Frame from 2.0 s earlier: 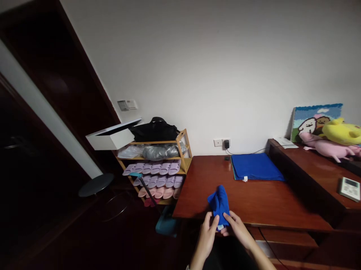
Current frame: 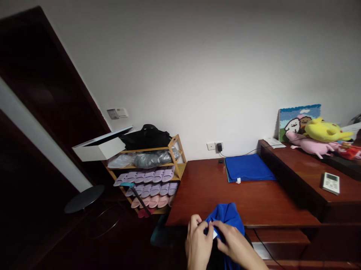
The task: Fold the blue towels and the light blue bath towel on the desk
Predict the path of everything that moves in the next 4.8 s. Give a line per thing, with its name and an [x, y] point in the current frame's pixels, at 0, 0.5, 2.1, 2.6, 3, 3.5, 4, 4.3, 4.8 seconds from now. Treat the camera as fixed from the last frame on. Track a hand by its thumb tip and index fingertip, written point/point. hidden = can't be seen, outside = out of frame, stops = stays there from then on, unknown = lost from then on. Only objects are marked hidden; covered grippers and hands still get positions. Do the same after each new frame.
blue towel with white tag: [227, 224] [222, 241] [224, 184] [222, 201] stops
left hand: [211, 221]/[212, 231] [203, 213]/[205, 218] [159, 167]/[160, 168] unknown
right hand: [220, 241]/[208, 228] [227, 234]/[219, 229] [292, 170]/[288, 167] [280, 224]/[276, 221] [283, 230]/[279, 224] [256, 189]/[255, 185] [257, 192]/[257, 185] [247, 190]/[249, 184] [216, 191]/[217, 184]

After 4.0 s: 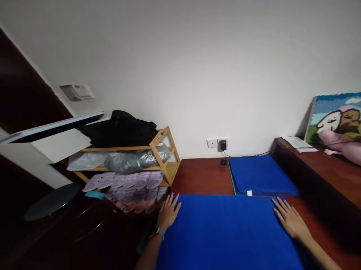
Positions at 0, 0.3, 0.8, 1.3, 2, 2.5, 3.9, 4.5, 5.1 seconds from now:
left hand: [179, 203]/[178, 194] [179, 206]/[178, 196] [179, 205]/[178, 195] [179, 203]/[178, 194] [179, 204]/[178, 195] [178, 203]/[178, 194] [180, 231]/[182, 216] stops
right hand: [274, 211]/[272, 200] [261, 210]/[261, 199] [218, 210]/[219, 198] [278, 208]/[276, 198] [207, 213]/[208, 201] [279, 210]/[280, 200] [303, 245]/[300, 228] [268, 230]/[267, 213] [266, 207]/[265, 197]

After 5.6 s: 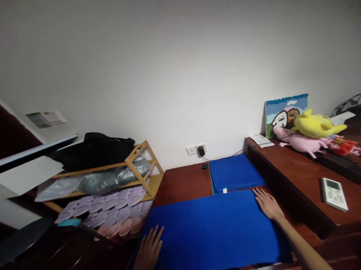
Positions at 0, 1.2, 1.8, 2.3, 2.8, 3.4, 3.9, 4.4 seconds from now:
blue towel with white tag: [212, 231] [196, 238] [168, 256] [167, 254] outside outside outside [181, 245]
right hand: [256, 198]/[253, 190] [239, 187]/[236, 185] [152, 210]/[147, 213] [153, 216]/[153, 216] [159, 205]/[163, 201] [197, 220]/[198, 206] [213, 241]/[214, 223] [205, 188]/[206, 185]

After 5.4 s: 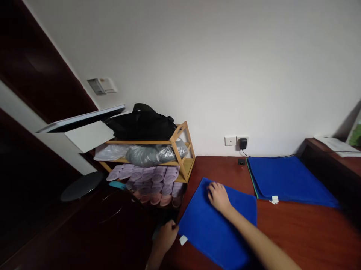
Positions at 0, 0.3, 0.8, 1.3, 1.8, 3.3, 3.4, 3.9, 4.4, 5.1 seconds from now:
blue towel with white tag: [217, 224] [215, 234] [221, 236] stops
left hand: [176, 226]/[177, 229] [170, 256]/[172, 262] [172, 252]/[174, 256] [243, 205]/[242, 195] [217, 201]/[215, 191] [206, 198]/[201, 188] [205, 197]/[200, 188] [245, 225]/[242, 210] [197, 230]/[191, 215] [221, 234]/[216, 215]
right hand: [211, 191]/[208, 188] [240, 232]/[241, 216] [241, 207]/[241, 195] [242, 207]/[242, 195] [241, 206]/[244, 194] [242, 206]/[245, 195] [243, 211]/[247, 199] [244, 222]/[244, 207] [245, 222]/[247, 208] [248, 249]/[250, 230]

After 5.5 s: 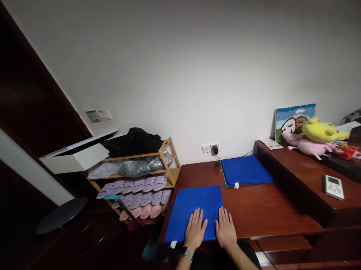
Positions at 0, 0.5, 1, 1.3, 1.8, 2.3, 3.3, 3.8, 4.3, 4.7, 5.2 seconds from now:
left hand: [205, 221]/[202, 209] [177, 233]/[174, 220] [204, 222]/[200, 209] [212, 225]/[208, 212] [178, 231]/[175, 220] [176, 229]/[174, 219] [181, 215]/[176, 207] [203, 201]/[200, 193] [185, 201]/[181, 195] [184, 202]/[180, 195] [215, 192]/[215, 185]
right hand: [217, 221]/[219, 209] [217, 225]/[219, 213] [218, 229]/[220, 217] [218, 230]/[219, 218] [219, 231]/[221, 218] [216, 212]/[219, 202] [215, 200]/[217, 192] [216, 197]/[218, 190] [216, 197]/[217, 189] [214, 192]/[216, 185] [216, 195]/[215, 187]

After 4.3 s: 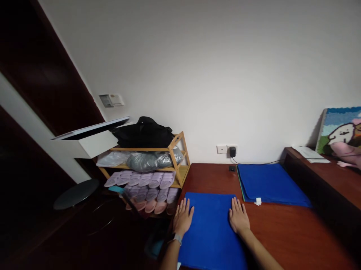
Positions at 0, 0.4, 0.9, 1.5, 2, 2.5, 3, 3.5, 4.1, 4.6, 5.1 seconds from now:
left hand: [194, 208]/[190, 199] [192, 209]/[188, 199] [230, 204]/[230, 194] [193, 200]/[188, 193] [201, 199]/[198, 189] [208, 206]/[204, 196] [195, 207]/[191, 197] [204, 206]/[200, 196] [195, 223]/[190, 210] [195, 223]/[189, 210] [204, 222]/[200, 208]
right hand: [231, 210]/[233, 200] [229, 203]/[232, 194] [230, 207]/[230, 196] [230, 203]/[232, 194] [229, 205]/[232, 196] [229, 205]/[232, 196] [230, 207]/[233, 198] [230, 215]/[232, 204] [230, 215]/[233, 205] [232, 234]/[235, 220] [232, 241]/[234, 225]

